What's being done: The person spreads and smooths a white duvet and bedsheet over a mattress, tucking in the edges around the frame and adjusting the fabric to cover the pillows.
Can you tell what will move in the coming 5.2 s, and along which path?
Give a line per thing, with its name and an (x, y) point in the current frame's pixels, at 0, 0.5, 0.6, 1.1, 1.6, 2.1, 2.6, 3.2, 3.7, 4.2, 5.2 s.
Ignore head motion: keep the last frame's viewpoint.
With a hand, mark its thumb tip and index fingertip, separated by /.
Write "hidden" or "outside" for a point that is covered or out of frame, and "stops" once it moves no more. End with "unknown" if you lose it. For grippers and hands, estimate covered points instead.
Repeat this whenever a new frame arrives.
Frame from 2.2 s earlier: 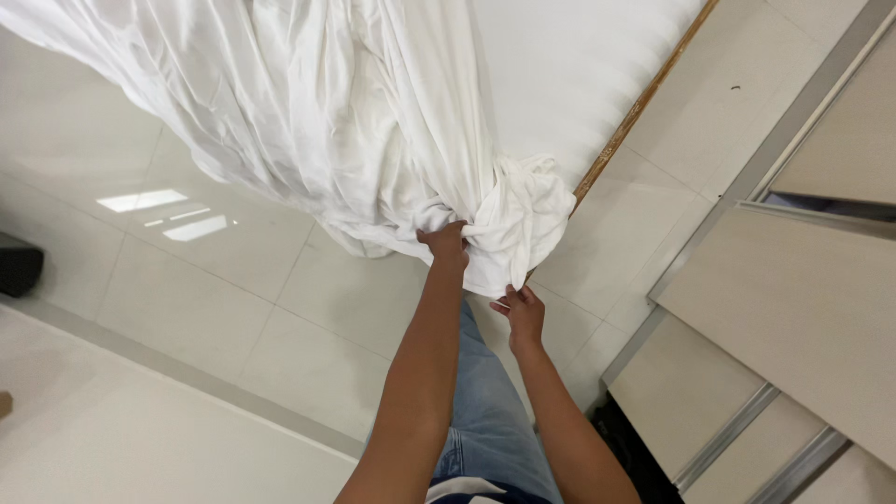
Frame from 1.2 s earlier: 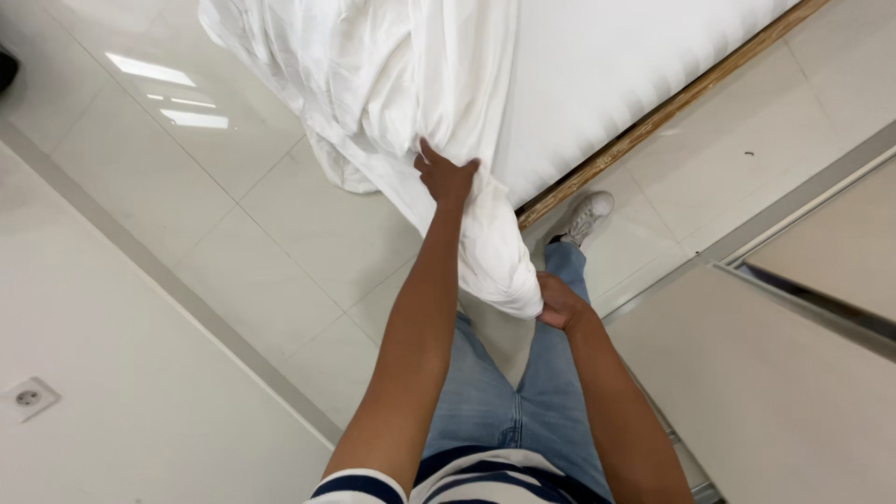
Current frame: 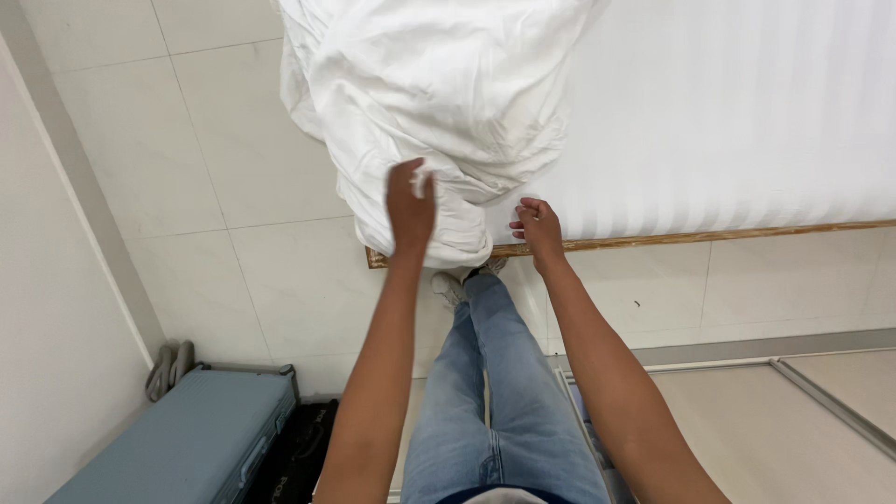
white duvet: (427, 77) (435, 63) (439, 65) (514, 105) (573, 31) (626, 18) (818, 115) (734, 120) (711, 101) (721, 76) (577, 43)
left hand: (430, 174)/(423, 158) (499, 141)/(501, 136) (499, 169)/(501, 147) (487, 236)/(454, 233) (686, 248)/(664, 275) (755, 248)/(777, 283) outside (893, 225)/(862, 213) outside (768, 147)/(768, 156) (744, 139)/(727, 86)
right hand: (519, 209)/(522, 202) (570, 182)/(566, 181) (577, 143)/(559, 144) (763, 185)/(741, 192) (722, 257)/(744, 243) (795, 241)/(772, 231) outside outside (857, 147)/(806, 171) outside (829, 203)/(807, 198)

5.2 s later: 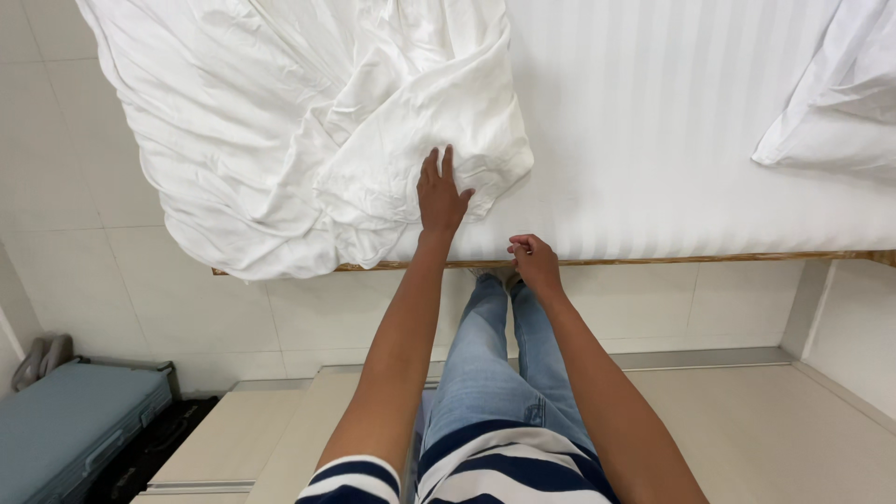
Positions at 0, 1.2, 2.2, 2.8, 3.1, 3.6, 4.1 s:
white duvet: (308, 105) (350, 122) (324, 123) (349, 131) (373, 123) (391, 111) (444, 62)
left hand: (471, 189)/(448, 147) (443, 200)/(441, 201) (457, 187)/(472, 184) (436, 195)/(415, 215) (315, 207)/(324, 215) (473, 247)/(471, 246) (537, 164)/(484, 184)
right hand: (517, 246)/(511, 241) (582, 194)/(584, 200) (527, 211)/(529, 203) (545, 223)/(540, 216) (680, 212)/(683, 209) (698, 275)/(695, 275) (825, 236)/(791, 230)

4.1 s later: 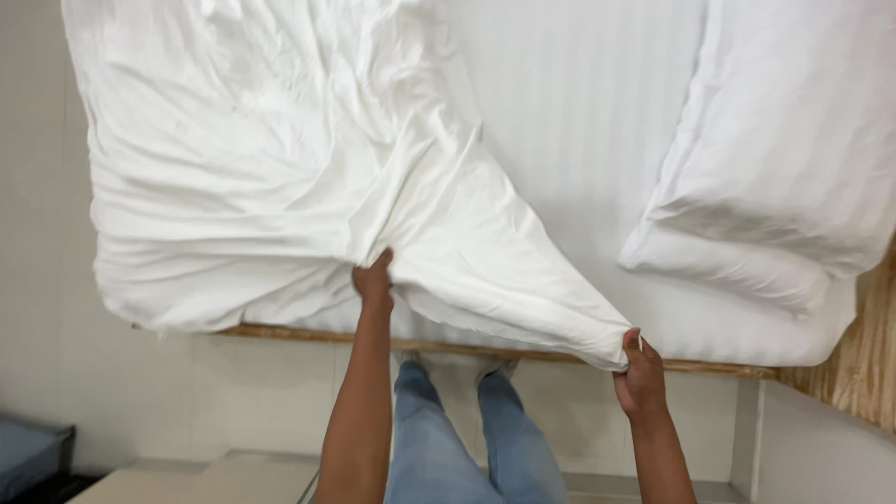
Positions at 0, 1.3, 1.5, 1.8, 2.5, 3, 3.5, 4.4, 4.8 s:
white duvet: (301, 147) (364, 192) (357, 195) (368, 191) (381, 203) (351, 194) (344, 186) (362, 170) (361, 155)
left hand: (395, 238)/(362, 255) (364, 157)/(370, 168) unknown
right hand: (635, 324)/(615, 318) (644, 285)/(645, 308) (656, 281)/(656, 308) (614, 295)/(624, 286) (532, 305)/(530, 300) (536, 306)/(540, 310) (524, 295)/(533, 287) (598, 321)/(598, 323) (554, 339)/(559, 340)

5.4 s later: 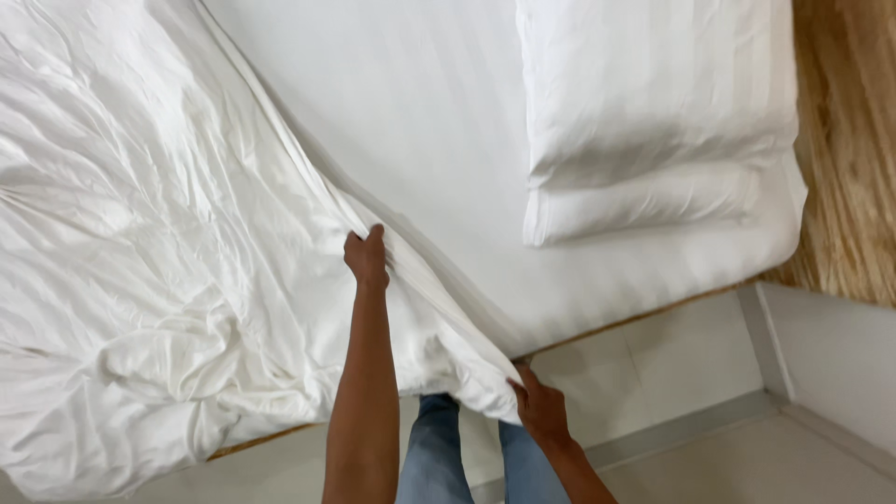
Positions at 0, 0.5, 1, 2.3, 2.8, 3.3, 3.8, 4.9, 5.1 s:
white duvet: (168, 252) (309, 191) (324, 208) (308, 294) (301, 309) (291, 307) (303, 308) (308, 302) (291, 293)
left hand: (376, 225)/(372, 236) (480, 66)/(477, 105) (518, 94)/(508, 110) (370, 372)/(369, 368) (344, 372)/(338, 362) (304, 351)/(300, 359) (351, 361)/(337, 349) (392, 458)/(386, 432) (340, 416)/(351, 400)
right hand: (508, 383)/(510, 372) (590, 306)/(568, 307) (633, 269)/(614, 270) (434, 374)/(421, 360) (430, 343)/(432, 338) (434, 303)/(436, 308) (413, 372)/(408, 359) (475, 413)/(457, 414) (492, 384)/(465, 381)

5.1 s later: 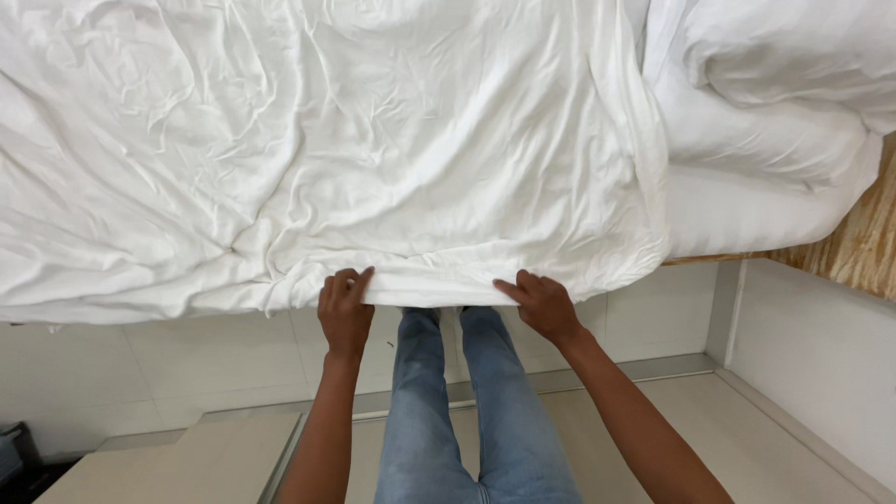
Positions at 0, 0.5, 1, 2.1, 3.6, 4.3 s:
white duvet: (322, 133) (203, 71) outside outside outside outside
left hand: (355, 288)/(371, 274) (337, 294)/(352, 260) (296, 248)/(320, 199) (432, 309)/(449, 290) (476, 242)/(500, 178) (231, 181)/(206, 116)
right hand: (522, 290)/(497, 281) (511, 270)/(478, 254) (567, 227)/(548, 207) (565, 230)/(573, 198) outside outside

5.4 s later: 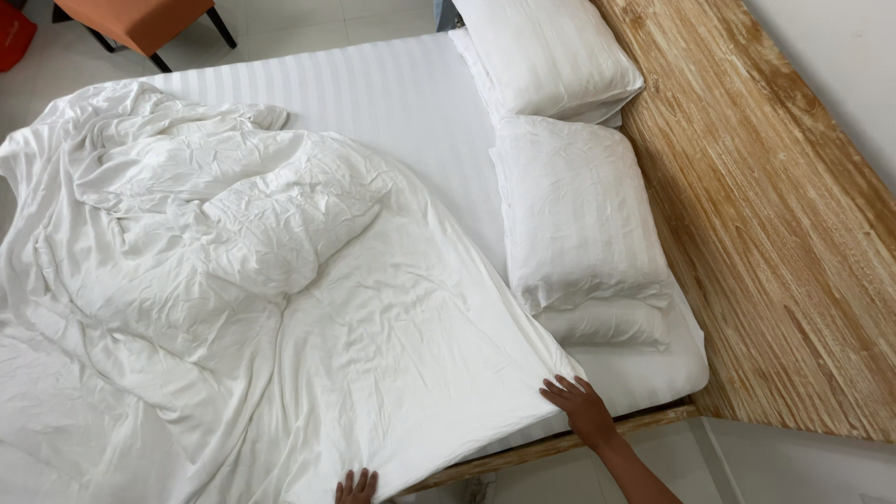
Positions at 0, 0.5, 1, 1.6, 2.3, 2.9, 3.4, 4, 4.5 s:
white duvet: (231, 308) (246, 298) (243, 290) (275, 297) (338, 286) (296, 329) (274, 369) (237, 389) (232, 404)
left hand: (388, 489)/(381, 456) (374, 493)/(370, 477) outside (463, 334)/(464, 330) (506, 270)/(494, 257) (403, 405)/(406, 393) outside (123, 478)/(84, 481) (194, 415)/(179, 420)
right hand: (581, 404)/(538, 387) (574, 421)/(542, 414) (558, 447)/(533, 440) (531, 397)/(550, 395) (564, 392)/(568, 383) (595, 389)/(596, 388) (436, 422)/(425, 411) (284, 457)/(280, 443) outside/(225, 499)

